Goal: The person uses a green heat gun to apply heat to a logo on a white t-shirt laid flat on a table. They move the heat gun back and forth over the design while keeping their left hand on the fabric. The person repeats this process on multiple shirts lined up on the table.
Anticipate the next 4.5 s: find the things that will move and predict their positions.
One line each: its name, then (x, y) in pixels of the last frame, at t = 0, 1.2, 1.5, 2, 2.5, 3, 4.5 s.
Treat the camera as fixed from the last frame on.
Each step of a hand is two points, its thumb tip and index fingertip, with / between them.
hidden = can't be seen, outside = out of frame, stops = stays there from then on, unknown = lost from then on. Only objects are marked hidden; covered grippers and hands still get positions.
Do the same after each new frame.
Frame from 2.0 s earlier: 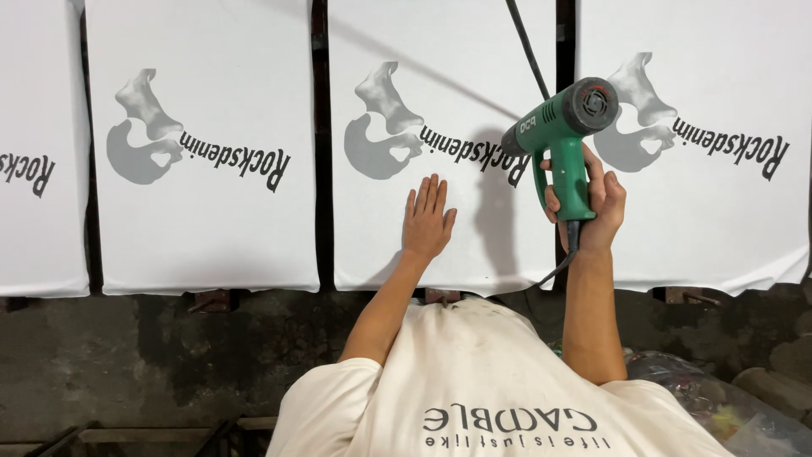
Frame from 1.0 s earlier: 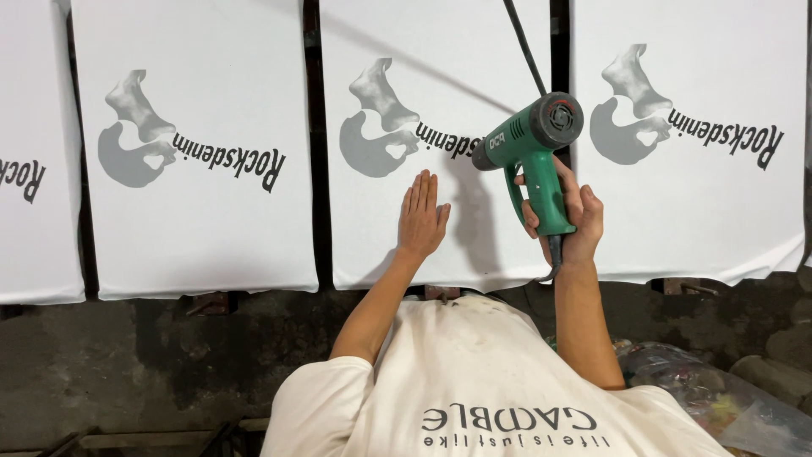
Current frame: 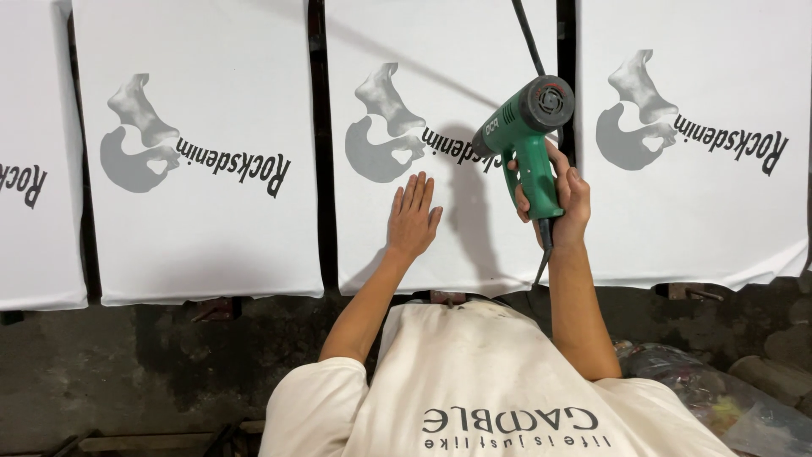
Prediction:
green heat gun: (523, 129) (461, 109) (454, 111) (456, 112) (463, 117) (475, 115) (487, 124)
left hand: (442, 208)/(433, 180) (417, 196)/(404, 166) (411, 193)/(398, 166) (414, 194)/(403, 166) stops
right hand: (576, 168)/(536, 138) (512, 129)/(474, 110) (506, 133)/(468, 113) (505, 133)/(469, 113) (517, 142)/(477, 119) (531, 143)/(491, 117) (546, 154)/(503, 127)

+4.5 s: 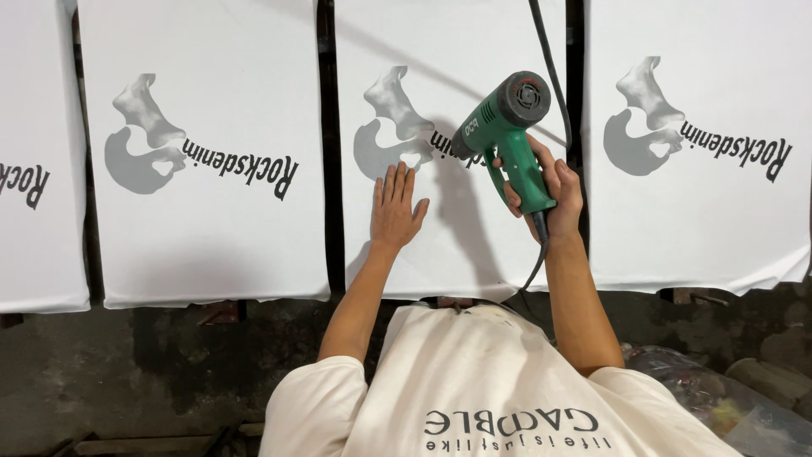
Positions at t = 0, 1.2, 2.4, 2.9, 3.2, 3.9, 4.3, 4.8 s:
green heat gun: (502, 131) (533, 149) (572, 144) (569, 167) (582, 148) (610, 151) (602, 175) (600, 189)
left hand: (428, 199)/(413, 170) (433, 199)/(421, 169) (452, 199)/(441, 168) (451, 211)/(442, 182) (452, 214)/(444, 185) (460, 218)/(455, 187) stops
right hand: (563, 161)/(518, 133) (591, 183)/(545, 151) (627, 186)/(583, 149) (631, 209)/(584, 176) (634, 188)/(595, 156) (650, 194)/(621, 159) (646, 224)/(615, 183) (647, 241)/(613, 198)

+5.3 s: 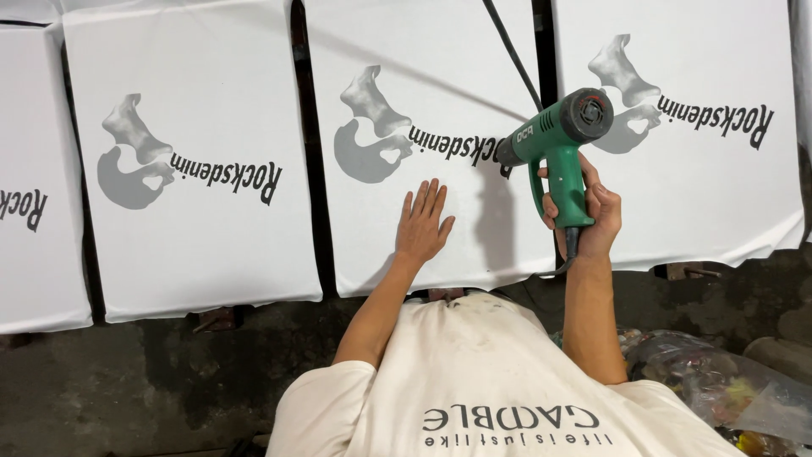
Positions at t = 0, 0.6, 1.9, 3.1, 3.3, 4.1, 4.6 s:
green heat gun: (556, 142) (528, 136) (587, 176) (221, 289) (192, 255) (169, 202) (161, 198)
left hand: (454, 218)/(445, 188) (451, 217)/(443, 188) (441, 242)/(429, 213) (238, 259)/(216, 234) (215, 251)/(198, 226) (198, 248)/(179, 219) (183, 239)/(170, 209)
right hand: (600, 184)/(569, 150) (581, 174)/(543, 141) (641, 228)/(600, 180) (251, 348)/(246, 289) (218, 308)/(219, 258) (179, 253)/(197, 209) (168, 247)/(188, 207)

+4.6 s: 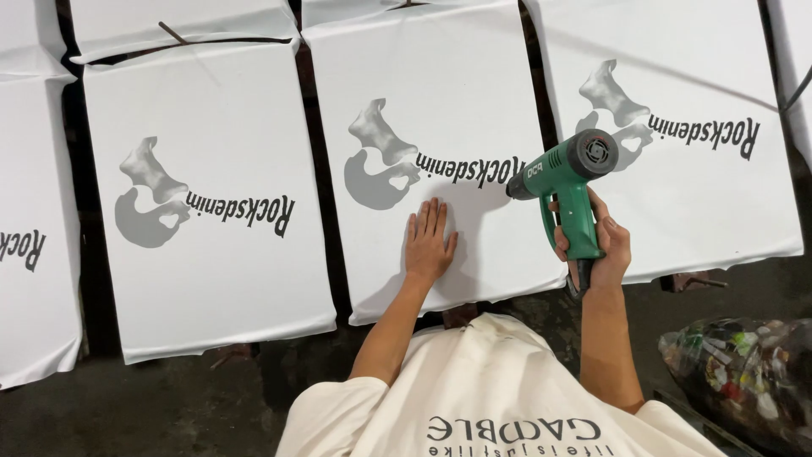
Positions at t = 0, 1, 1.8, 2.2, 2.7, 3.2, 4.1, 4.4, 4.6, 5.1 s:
green heat gun: (565, 176) (579, 136) (578, 170) (579, 184) (584, 168) (576, 144) (561, 171) (550, 169) (553, 161) (542, 147)
left hand: (457, 233)/(444, 205) (466, 233)/(444, 206) (465, 234)/(445, 208) (463, 234)/(445, 208) (462, 236)/(447, 210) (463, 236)/(446, 210) (448, 237)/(452, 215) (444, 238)/(451, 224) (446, 237)/(449, 237) (448, 235)/(448, 236)
right hand: (612, 218)/(580, 185) (629, 169)/(597, 134) (636, 204)/(595, 169) (640, 225)/(597, 186) (638, 203)/(600, 167) (624, 176)/(591, 143) (615, 205)/(577, 169) (606, 202)/(566, 166) (603, 192)/(569, 158) (591, 177)/(557, 143)

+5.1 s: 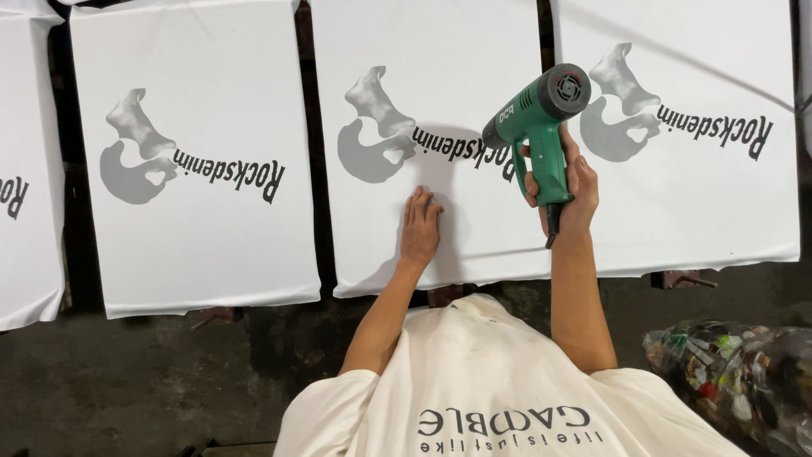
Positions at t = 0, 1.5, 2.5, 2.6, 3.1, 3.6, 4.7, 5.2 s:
green heat gun: (538, 122) (517, 132) (501, 138) (498, 141) (484, 135) (470, 119) (434, 112) (448, 129)
left hand: (438, 211)/(438, 213) (431, 210)/(419, 183) (426, 210)/(414, 184) (425, 210)/(414, 184) (425, 209)/(412, 183) (423, 209)/(410, 180) (415, 207)/(404, 180) (415, 206)/(405, 182)
right hand: (584, 156)/(555, 119) (567, 164)/(536, 127) (554, 174)/(524, 136) (553, 176)/(520, 138) (535, 167)/(505, 132) (519, 148)/(489, 115) (488, 137)/(456, 108) (501, 154)/(468, 125)

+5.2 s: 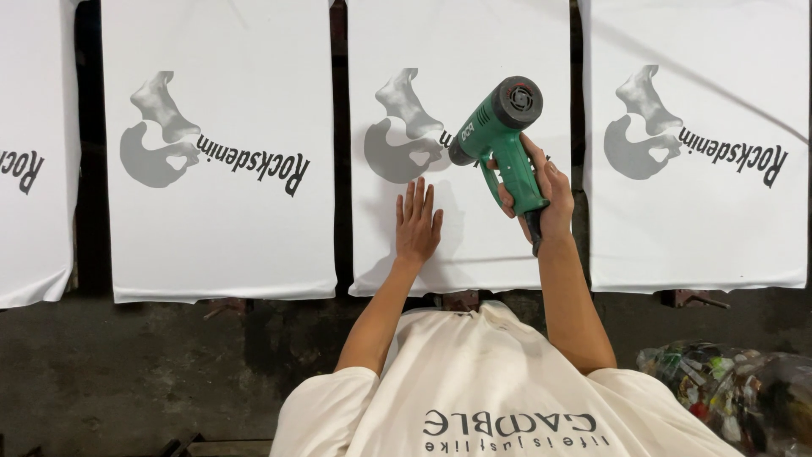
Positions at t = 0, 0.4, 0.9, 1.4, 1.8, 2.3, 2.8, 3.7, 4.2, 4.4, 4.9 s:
green heat gun: (497, 136) (488, 116) (502, 114) (506, 130) (520, 122) (527, 134) (549, 132) (569, 144) (584, 137) (576, 148) (584, 157)
left hand: (441, 210)/(432, 185) (445, 212)/(438, 184) (455, 217)/(441, 185) (456, 219)/(443, 185) (456, 220)/(444, 186) (456, 219)/(442, 187) (456, 218)/(442, 188) (459, 221)/(445, 188) stops
right hand: (553, 164)/(516, 133) (542, 144)/(505, 113) (556, 142)/(521, 111) (569, 159)/(527, 129) (574, 154)/(538, 119) (582, 166)/(546, 131) (601, 167)/(566, 128) (623, 181)/(586, 144) (639, 176)/(601, 139) (637, 189)/(594, 150) (641, 198)/(602, 161)

